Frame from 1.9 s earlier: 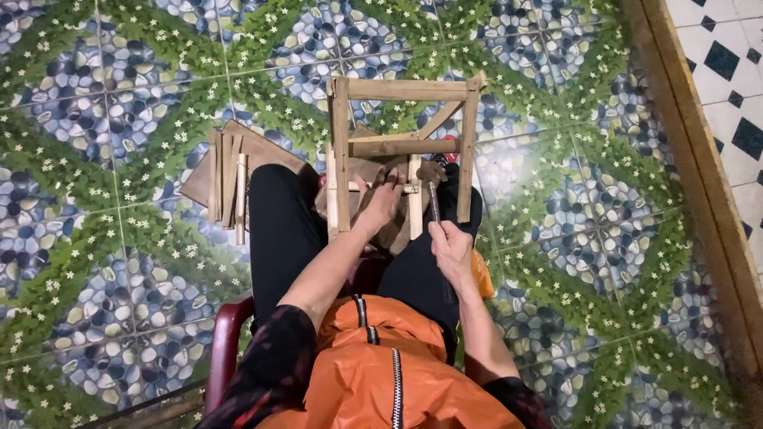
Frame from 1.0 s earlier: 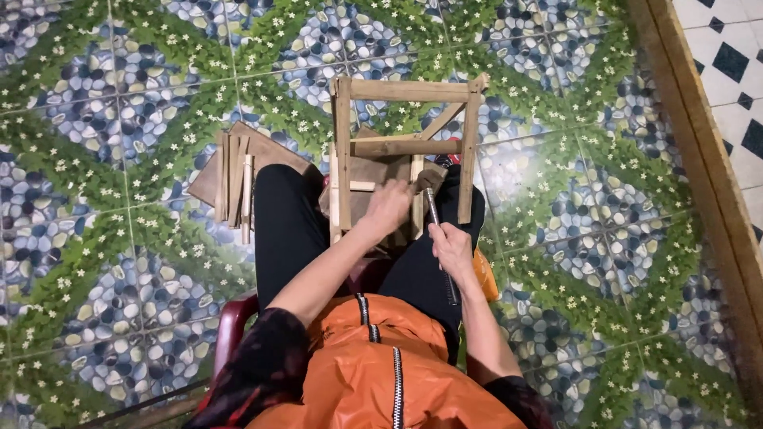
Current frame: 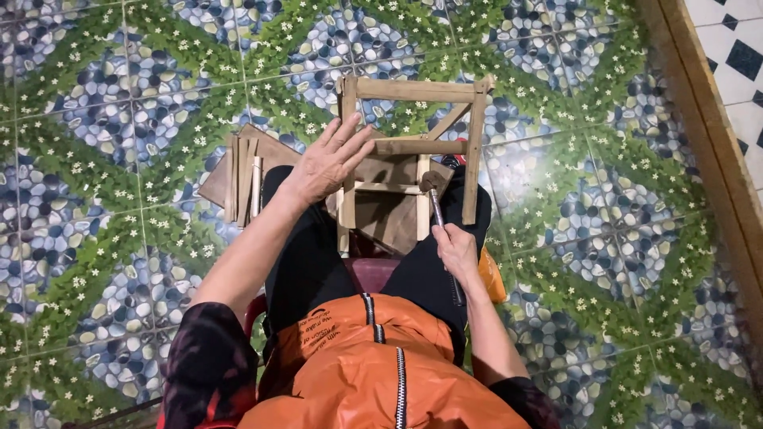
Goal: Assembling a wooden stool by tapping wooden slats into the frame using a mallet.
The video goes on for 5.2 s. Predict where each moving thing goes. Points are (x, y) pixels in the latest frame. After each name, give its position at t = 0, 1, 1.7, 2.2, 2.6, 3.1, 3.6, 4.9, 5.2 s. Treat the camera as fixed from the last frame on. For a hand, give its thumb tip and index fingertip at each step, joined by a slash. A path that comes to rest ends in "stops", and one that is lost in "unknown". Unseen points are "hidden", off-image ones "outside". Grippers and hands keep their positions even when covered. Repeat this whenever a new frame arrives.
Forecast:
left hand: (367, 177)/(374, 139) (373, 174)/(368, 137) (374, 173)/(368, 139) (374, 174)/(368, 138) (374, 175)/(367, 140) (374, 175)/(368, 139) (375, 176)/(368, 140) (410, 203)/(411, 195) (415, 192)/(408, 194)

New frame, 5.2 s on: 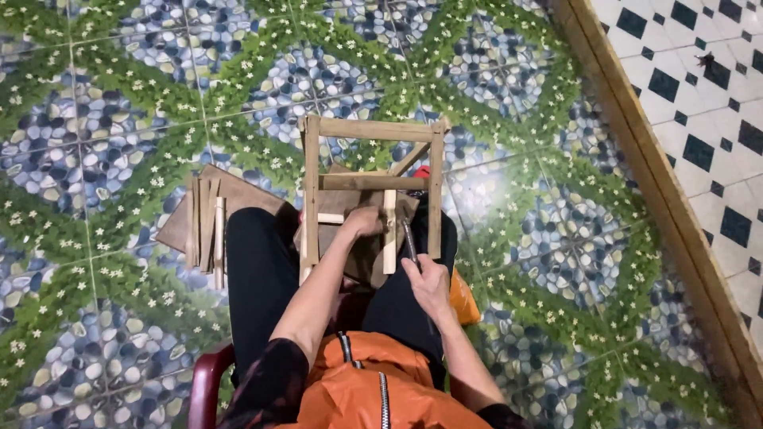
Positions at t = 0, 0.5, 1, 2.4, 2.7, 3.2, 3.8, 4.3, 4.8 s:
metal-shafted hammer: (411, 248) (408, 249) (406, 249) (403, 255) (398, 254) (402, 251) (394, 255) (394, 257) (398, 251)
wooden stool frame: (372, 182) (367, 182) (355, 184) (368, 195) stops
left hand: (382, 225)/(376, 227) (397, 224)/(391, 223) (377, 224)/(381, 220) (371, 233)/(372, 227) (368, 236)/(371, 232) (367, 230)/(371, 229) (372, 219)/(367, 223) (373, 222)/(371, 232) (379, 243)/(367, 214)
right hand: (407, 260)/(414, 274) (403, 261)/(412, 274) (402, 259)/(412, 269) (399, 265)/(403, 277) stops

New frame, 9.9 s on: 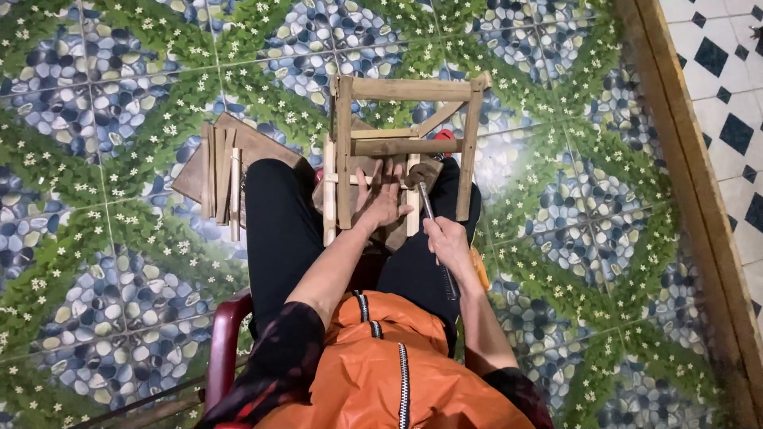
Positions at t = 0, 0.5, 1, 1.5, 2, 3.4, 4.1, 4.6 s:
left hand: (414, 206)/(397, 168) (418, 208)/(399, 163) (414, 207)/(398, 166) (415, 208)/(398, 169) (414, 209)/(397, 174) (419, 195)/(420, 167) (381, 172)/(397, 158) (361, 175)/(382, 159)

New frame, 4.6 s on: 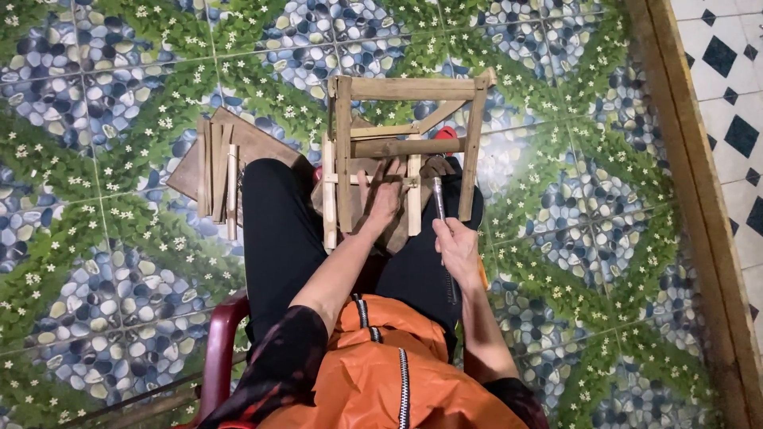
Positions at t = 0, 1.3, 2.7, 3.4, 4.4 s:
left hand: (360, 173)/(382, 157) (360, 170)/(381, 155) (354, 166)/(374, 152) (401, 185)/(400, 177) (399, 189)/(400, 180)

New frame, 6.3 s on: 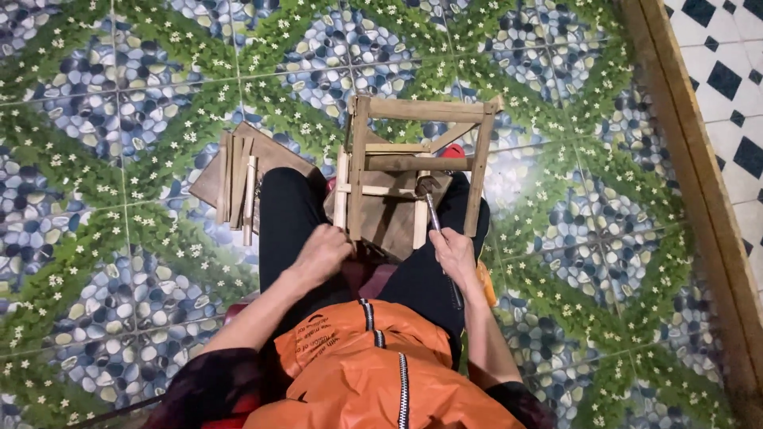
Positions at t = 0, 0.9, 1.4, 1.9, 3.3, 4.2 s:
left hand: (349, 248)/(346, 252) (386, 186)/(376, 145) (384, 184)/(373, 145) (386, 188)/(376, 150) stops

